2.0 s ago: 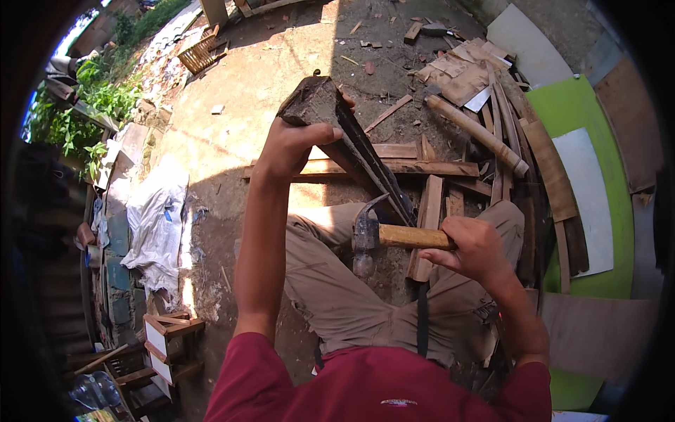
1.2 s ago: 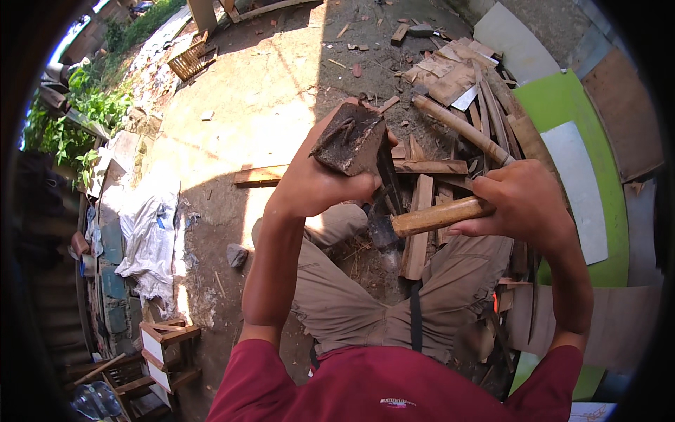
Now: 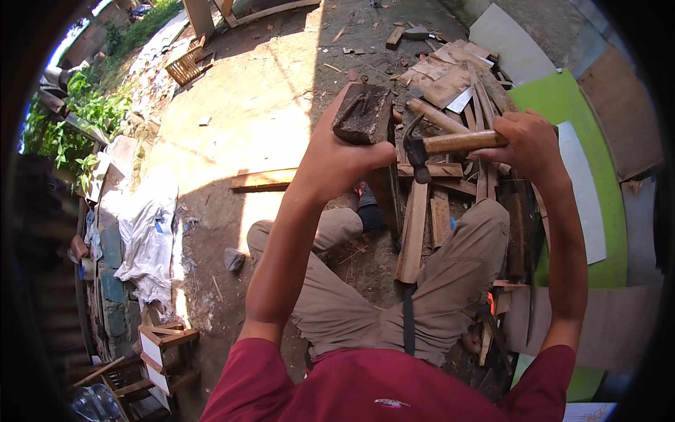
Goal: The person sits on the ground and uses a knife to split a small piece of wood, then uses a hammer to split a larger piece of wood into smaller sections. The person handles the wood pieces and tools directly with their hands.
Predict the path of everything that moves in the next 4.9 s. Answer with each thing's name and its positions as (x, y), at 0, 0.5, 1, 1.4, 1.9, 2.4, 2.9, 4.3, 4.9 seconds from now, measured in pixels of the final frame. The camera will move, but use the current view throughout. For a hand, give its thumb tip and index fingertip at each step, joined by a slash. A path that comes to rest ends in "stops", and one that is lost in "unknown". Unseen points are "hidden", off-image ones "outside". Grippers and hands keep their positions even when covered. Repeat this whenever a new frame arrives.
claw hammer with wooden handle: (447, 143) (440, 178) (388, 187) (414, 192) (441, 212) (467, 233) (524, 184) (502, 245) (494, 253)
long dark wooden batten with nails: (380, 164) (351, 143) (349, 139) (355, 137) (367, 131) (397, 141) (423, 155) (405, 94) (391, 185)
left hand: (398, 154)/(390, 116) (350, 99)/(348, 83) (352, 106)/(353, 91) (320, 67)/(355, 81) (314, 66)/(366, 78) (341, 79)/(396, 82) (446, 146)/(432, 111) (441, 107)/(416, 70) (388, 202)/(397, 186)
right hand: (478, 154)/(505, 138) (444, 204)/(451, 188) (389, 203)/(399, 188) (398, 210)/(408, 196) (419, 241)/(424, 226) (442, 239)/(452, 219) (498, 224)/(492, 212) (483, 259)/(475, 257) (478, 266)/(468, 264)

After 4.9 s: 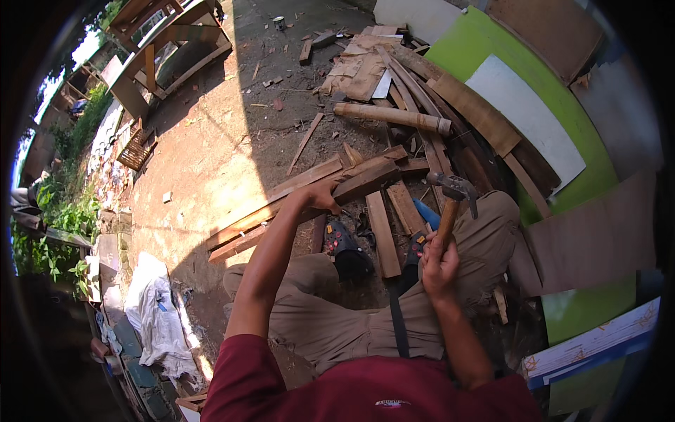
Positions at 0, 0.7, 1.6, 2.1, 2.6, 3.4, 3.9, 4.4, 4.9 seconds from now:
claw hammer with wooden handle: (447, 219) (416, 222) (395, 203) (397, 202) (394, 182) (418, 210) (402, 208) (418, 206) (409, 235)
long dark wooden batten with nails: (332, 196) (336, 230) (324, 243) (324, 244) (323, 244) (340, 229) (336, 236) (330, 241) (331, 241)
left hand: (334, 213)/(340, 194) (354, 235)/(348, 224) (360, 235)/(349, 228) (359, 236)/(349, 228) (358, 237)/(347, 229) (355, 211)/(349, 224) stops
right hand: (434, 240)/(426, 240) (412, 234)/(417, 235) (399, 213)/(408, 215) (399, 212)/(406, 215) (392, 196)/(399, 199) (416, 221)/(417, 229) (401, 221)/(404, 228) (414, 218)/(413, 227) (407, 243)/(412, 247)

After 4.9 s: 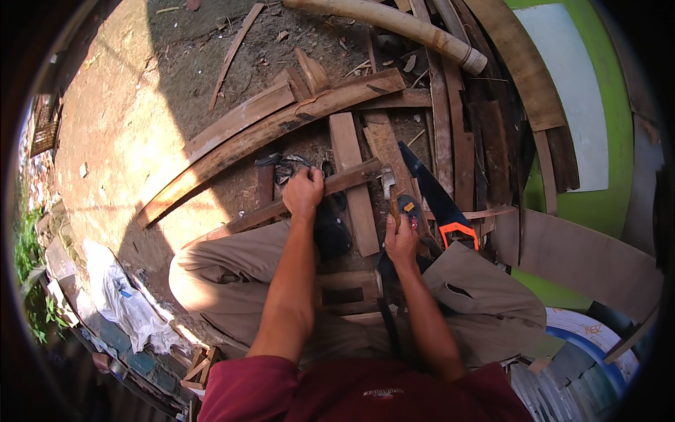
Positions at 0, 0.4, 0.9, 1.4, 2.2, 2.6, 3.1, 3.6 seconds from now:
claw hammer with wooden handle: (393, 204) (390, 202) (394, 213) (382, 202) (375, 194) (404, 171) (405, 185) (415, 201)
right hand: (391, 220)/(395, 218) (387, 216)/(395, 216) (391, 223)/(397, 221) (385, 215)/(395, 219) (381, 214)/(388, 219) (402, 197)/(402, 206) (404, 205)/(406, 214) (409, 226)/(399, 242)

